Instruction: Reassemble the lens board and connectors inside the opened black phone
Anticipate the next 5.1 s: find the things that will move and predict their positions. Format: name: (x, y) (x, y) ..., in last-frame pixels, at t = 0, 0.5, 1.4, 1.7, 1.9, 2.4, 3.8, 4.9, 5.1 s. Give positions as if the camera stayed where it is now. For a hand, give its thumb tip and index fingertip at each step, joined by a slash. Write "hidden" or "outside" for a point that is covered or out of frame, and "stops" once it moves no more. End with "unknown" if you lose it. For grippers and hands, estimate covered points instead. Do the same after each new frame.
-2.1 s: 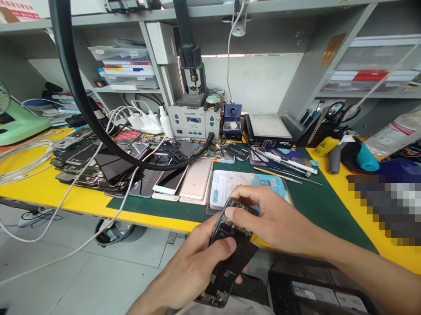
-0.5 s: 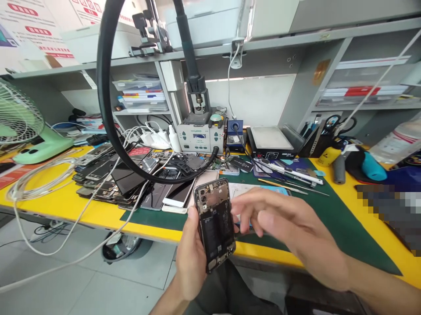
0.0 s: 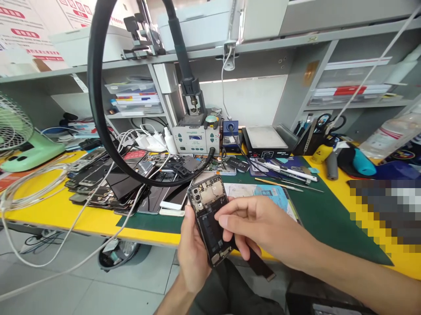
opened black phone: (212, 220) (213, 220) (223, 230) (223, 231) (228, 235) (234, 236) (234, 239) (237, 239) (238, 239)
left hand: (190, 201)/(217, 190) (190, 202)/(214, 191) (206, 207)/(237, 215) (210, 209)/(234, 214) (216, 211)/(234, 210) (226, 219)/(231, 212) (224, 224)/(233, 215) (232, 225)/(244, 243) (234, 224)/(249, 235)
right hand: (216, 220)/(216, 225) (218, 237)/(216, 230) (229, 203)/(230, 203) (230, 200)/(231, 204) (230, 200)/(225, 192) (228, 212)/(222, 205) (231, 215)/(227, 213) (236, 227)/(234, 214) (237, 225)/(234, 214)

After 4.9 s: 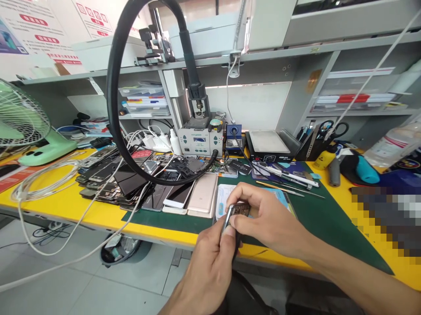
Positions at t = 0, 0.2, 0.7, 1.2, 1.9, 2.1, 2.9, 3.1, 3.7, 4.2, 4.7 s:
opened black phone: (236, 236) (236, 236) (231, 244) (224, 245) (229, 246) (229, 246) (229, 242) (228, 241) (232, 244) (234, 243) (237, 258)
left hand: (231, 223)/(242, 242) (233, 222)/(247, 233) (226, 216)/(238, 219) (212, 212)/(248, 229) (216, 215)/(238, 229) (217, 216)/(234, 223) (218, 214)/(236, 221) (220, 214)/(238, 219) (224, 215)/(239, 219) (221, 215)/(228, 231) (218, 218)/(217, 244)
right hand: (234, 224)/(233, 212) (235, 223)/(233, 212) (223, 212)/(221, 206) (240, 201)/(227, 202) (243, 207)/(231, 205) (243, 207)/(230, 204) (243, 204)/(229, 203) (241, 204)/(229, 203) (238, 215)/(227, 209) (239, 217)/(228, 209) (240, 225)/(228, 218)

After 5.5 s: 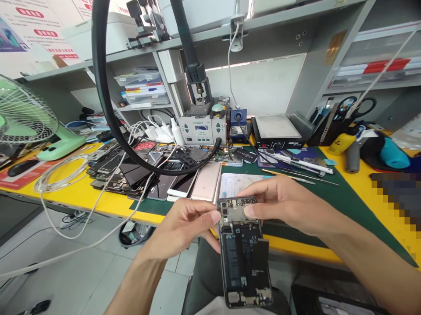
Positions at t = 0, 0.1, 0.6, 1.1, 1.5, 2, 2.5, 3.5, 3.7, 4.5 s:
opened black phone: (243, 250) (244, 252) (245, 252) (247, 247) (248, 236) (256, 194) (273, 194) (266, 193) (263, 193) (261, 194)
left hand: (224, 215)/(226, 234) (223, 215)/(226, 233) (225, 213)/(231, 227) (225, 224)/(236, 216) (221, 212)/(225, 211) (231, 201)/(230, 182) (247, 217)/(249, 173) (237, 206)/(241, 174) (234, 204)/(239, 174) (233, 203)/(237, 175)
right hand: (242, 214)/(229, 206) (242, 214)/(229, 207) (241, 214)/(228, 206) (241, 209)/(229, 197) (240, 186)/(228, 178) (267, 199)/(246, 175) (286, 195)/(255, 181) (278, 213)/(267, 179) (290, 205)/(280, 175) unknown

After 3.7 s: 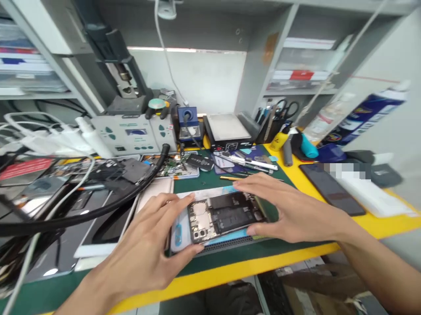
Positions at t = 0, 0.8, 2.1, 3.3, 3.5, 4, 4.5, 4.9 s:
opened black phone: (226, 215) (224, 218) (216, 215) stops
gold-handled craft knife: (234, 179) hidden (259, 260) (244, 221) (243, 220) (244, 217) (242, 212) (254, 221)

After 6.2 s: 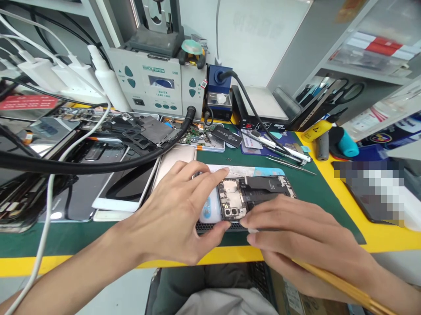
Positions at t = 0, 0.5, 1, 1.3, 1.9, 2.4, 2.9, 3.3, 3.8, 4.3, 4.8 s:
opened black phone: (257, 196) (255, 197) (254, 196) (255, 197) (255, 196) (260, 197) (260, 194) (259, 195) (259, 195) (266, 196) (266, 198)
gold-handled craft knife: (322, 274) (305, 289) (314, 277) (335, 268) (330, 267) (281, 253) (278, 250) (310, 273) (304, 227) (300, 194) (297, 170)
left hand: (222, 218)/(226, 173) (222, 218)/(226, 171) (222, 218)/(225, 172) (224, 220)/(226, 173) (224, 218)/(227, 172) (224, 214)/(228, 172) (224, 214)/(229, 172) (223, 211)/(228, 170) (227, 217)/(230, 172) (225, 215)/(240, 178) (222, 215)/(242, 179)
right hand: (265, 245)/(252, 245) (263, 251)/(249, 252) (264, 250)/(249, 243) (266, 240)/(255, 244) (268, 241)/(258, 245) (269, 250)/(252, 251) (266, 253)/(251, 248) (274, 251)/(257, 244) unknown

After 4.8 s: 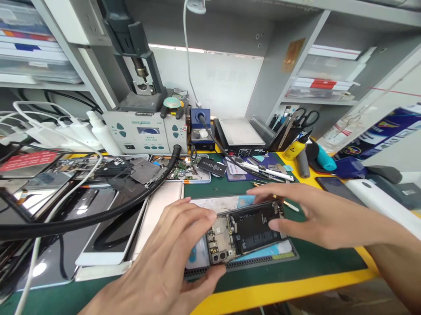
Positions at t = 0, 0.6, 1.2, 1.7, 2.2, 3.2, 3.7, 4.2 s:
gold-handled craft knife: (276, 196) (276, 196) (336, 171) (284, 194) (273, 182) (314, 189) (291, 194) (299, 205)
left hand: (207, 256)/(216, 219) (209, 251)/(213, 213) (211, 251)/(214, 214) (210, 253)/(211, 214) (209, 254)/(213, 217) (209, 254)/(219, 229) (215, 252)/(216, 216) (220, 244)/(218, 212)
right hand: (274, 220)/(254, 192) (292, 203)/(293, 200) (312, 194)/(308, 189) (250, 212)/(245, 200) (246, 196)/(244, 197) (275, 207)/(277, 208) (284, 201)/(295, 209) (293, 213)/(299, 218)

